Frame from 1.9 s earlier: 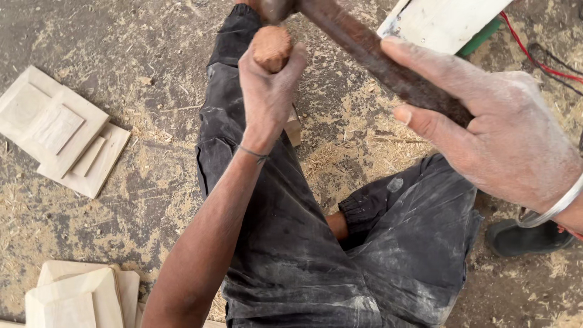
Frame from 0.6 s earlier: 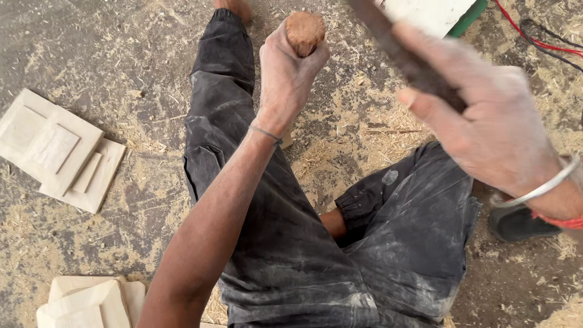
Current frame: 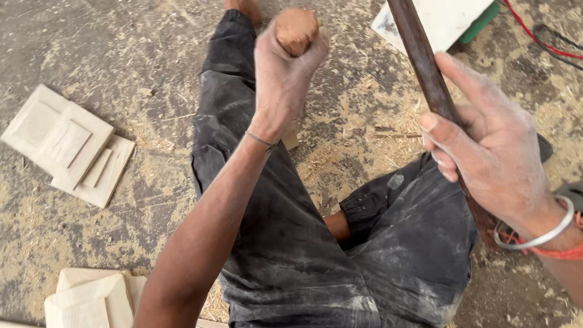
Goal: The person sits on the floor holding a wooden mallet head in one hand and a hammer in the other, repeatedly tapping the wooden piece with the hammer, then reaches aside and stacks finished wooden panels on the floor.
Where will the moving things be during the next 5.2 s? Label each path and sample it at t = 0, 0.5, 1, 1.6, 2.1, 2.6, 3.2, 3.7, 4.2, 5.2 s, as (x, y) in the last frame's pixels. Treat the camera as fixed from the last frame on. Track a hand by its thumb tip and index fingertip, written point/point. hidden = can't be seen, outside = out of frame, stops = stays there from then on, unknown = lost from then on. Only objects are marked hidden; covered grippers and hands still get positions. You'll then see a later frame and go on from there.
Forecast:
ball-peen hammer with dark wooden handle: (437, 96) (448, 66) (392, 47) (359, 70) (326, 78) (331, 82) (365, 124) (303, 97) (282, 88) (315, 63)
wood-handled chisel: (296, 36) (129, 89) (137, 52) (200, 46) (210, 48) (237, 57) (235, 51) (224, 61) (185, 66) (190, 39)
left hand: (323, 37)/(312, 31) (60, 9)/(84, 26) (157, 51)/(133, 30) (221, 47)/(210, 34) (234, 52)/(217, 33) (260, 67)/(243, 36) (257, 63)/(244, 43) (244, 69)/(236, 55) (208, 69)/(202, 60) (213, 42)/(202, 30)
right hand: (425, 122)/(439, 56) (451, 104)/(449, 126) (403, 90)/(414, 113) (364, 108)/(382, 59) (334, 108)/(344, 59) (327, 103)/(327, 71) (345, 106)/(343, 94) (335, 114)/(340, 123) (299, 114)/(291, 75) (319, 92)/(341, 117)

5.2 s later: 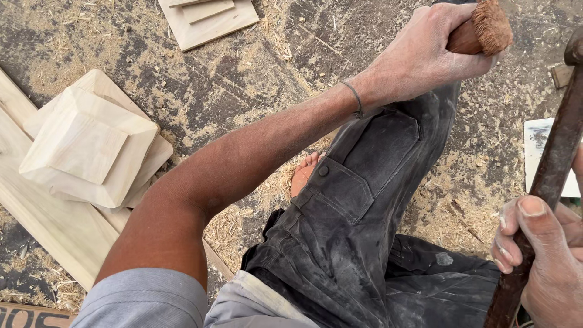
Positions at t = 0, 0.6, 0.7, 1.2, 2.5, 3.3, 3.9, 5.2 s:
ball-peen hammer with dark wooden handle: (552, 173) (547, 222) (515, 165) (552, 163) (491, 141) (520, 119) (463, 126) (404, 159)
wood-handled chisel: (469, 35) (479, 58) (476, 62) (463, 54) (415, 31) (353, 17) (353, 16) (309, 102)
square wooden panel with rounded corners: (327, 128) (327, 128) (327, 128) (327, 128) (327, 128) (327, 128) (327, 128) (389, 152)
left hand: (491, 64)/(489, 39) (499, 85)/(506, 48) (500, 88)/(508, 51) (483, 77)/(490, 41) (441, 54)/(437, 29) (392, 15)/(381, 21) (389, 28)/(380, 26) (332, 109)/(310, 113)
right hand: (531, 201)/(508, 227) (511, 191)/(536, 142) (513, 195)/(534, 150) (550, 194)/(538, 183) (521, 168)/(516, 145) (510, 162)/(553, 87) (463, 151)/(479, 99) (388, 143)/(389, 155)

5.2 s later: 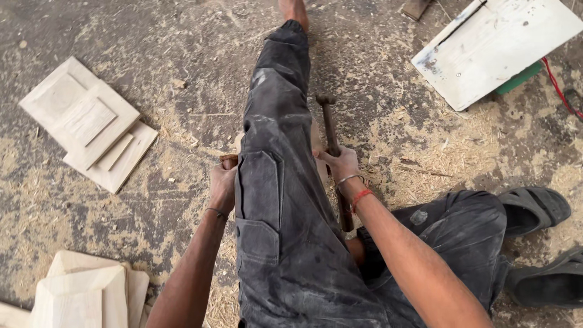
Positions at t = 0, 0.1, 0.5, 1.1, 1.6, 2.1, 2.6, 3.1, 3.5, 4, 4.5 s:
ball-peen hammer with dark wooden handle: (334, 153) (332, 146) (330, 161) (341, 167) (348, 168) (379, 145) (389, 160) (372, 137) (368, 138) (402, 181) (333, 149)
wood-handled chisel: (228, 164) (225, 153) (223, 164) (235, 179) (229, 190) (258, 70) (289, 79) (282, 91) (287, 90) (278, 88) (273, 87)
square wooden panel with rounded corners: (317, 157) (315, 152) (316, 156) (244, 168) (248, 165) (234, 183) stops
left hand: (250, 156)/(236, 171) (243, 150)/(236, 155) (239, 159)/(239, 165) (246, 162)/(245, 167) (237, 156)/(235, 158) (286, 81)/(279, 70) (314, 91)/(303, 82) (305, 105)/(297, 90) (310, 103)/(301, 86) (301, 100)/(291, 82) (293, 104)/(287, 81)
right hand: (312, 151)/(322, 158) (311, 141)/(317, 148) (317, 144)/(318, 144) (330, 138)/(324, 142) (332, 137)/(328, 144) (365, 131)/(362, 136) (387, 147)/(375, 145) (370, 159)/(356, 129) (378, 161)/(363, 134) (360, 169)/(351, 136) (342, 166)/(343, 147)

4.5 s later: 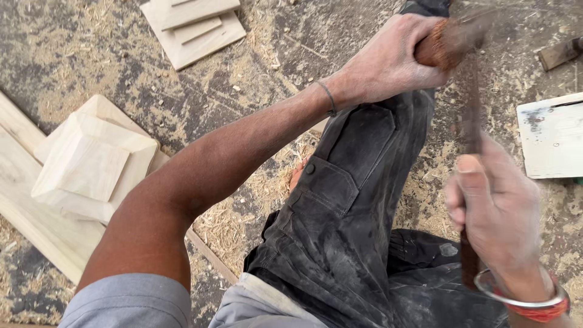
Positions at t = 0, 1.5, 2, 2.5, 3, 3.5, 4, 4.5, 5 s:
ball-peen hammer with dark wooden handle: (471, 141) (527, 77) (517, 84) (503, 93) (415, 85) (417, 108) outside outside (554, 194)
wood-handled chisel: (432, 49) (339, 27) (301, 38) (311, 36) (313, 37) (299, 65) outside (434, 86) (421, 89)
left hand: (444, 77)/(448, 51) (379, 23)/(363, 22) (333, 12)/(326, 23) (344, 7)/(336, 22) (348, 14)/(339, 18) (327, 37)/(320, 34) outside (468, 63)/(450, 76) (447, 78)/(436, 84)
right hand: (483, 162)/(472, 146) (496, 97)/(485, 47) (511, 112)/(492, 77) (495, 124)/(500, 62) (417, 111)/(423, 57) (419, 134)/(421, 100) outside outside (530, 225)/(570, 167)

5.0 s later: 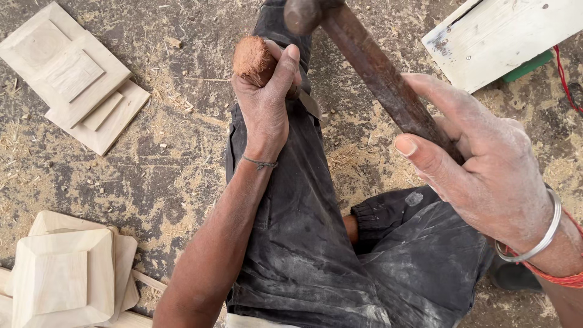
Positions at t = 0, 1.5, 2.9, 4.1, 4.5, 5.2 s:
ball-peen hammer with dark wooden handle: (410, 114) (366, 93) (534, 74) outside outside (477, 148)
wood-handled chisel: (276, 75) (270, 82) (321, 55) (353, 67) (352, 71) (383, 64)
left hand: (289, 56)/(287, 64) (300, 64)/(291, 63) (356, 55)/(344, 61) (384, 79)/(370, 66) (383, 83)/(369, 79) (416, 77)/(401, 68)
right hand: (403, 150)/(413, 84) (390, 133)/(367, 76) (457, 125)/(474, 60) (529, 148)/(568, 60) (538, 168)/(569, 69) (476, 181)/(488, 125)

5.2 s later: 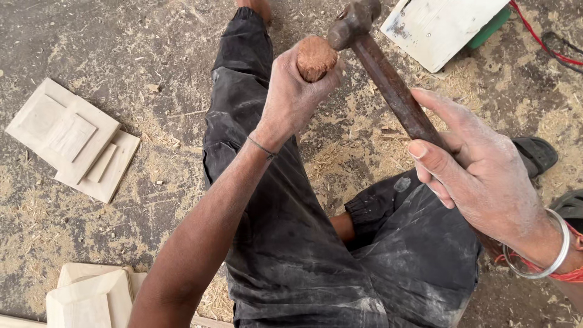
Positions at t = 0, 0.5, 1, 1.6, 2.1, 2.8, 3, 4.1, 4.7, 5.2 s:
ball-peen hammer with dark wooden handle: (414, 118) (414, 139) (386, 166) (393, 134) (396, 132) (379, 131) (382, 131) (372, 175) (382, 185) (377, 188)
wood-handled chisel: (315, 62) (330, 78) (342, 104) (376, 120) (378, 118) (360, 118) (365, 120) (345, 139) (355, 147) (350, 149)
square wooden panel with rounded corners: hidden hidden hidden (233, 141) (209, 163) (112, 243) stops
square wooden panel with sharp corners: (74, 138) (74, 138) (74, 138) (74, 138) (74, 138) (74, 138) (64, 112) (198, 170) (197, 166) (287, 122)
left hand: (347, 67)/(335, 61) (354, 82)/(344, 75) (343, 62)/(355, 80) (228, 147)/(223, 131) (158, 180)/(169, 181) (77, 159)/(55, 168) (71, 140)/(70, 152) (198, 188)/(201, 181) (209, 167)/(215, 177) (218, 152)/(226, 166)
right hand: (419, 151)/(421, 95) (412, 153)/(413, 112) (351, 143)/(353, 135) (379, 133)/(378, 130) (384, 133)/(383, 131) (364, 130)/(366, 133) (370, 136)/(373, 136) (349, 158)/(350, 162) (358, 165)/(357, 169) (353, 168)/(356, 172)

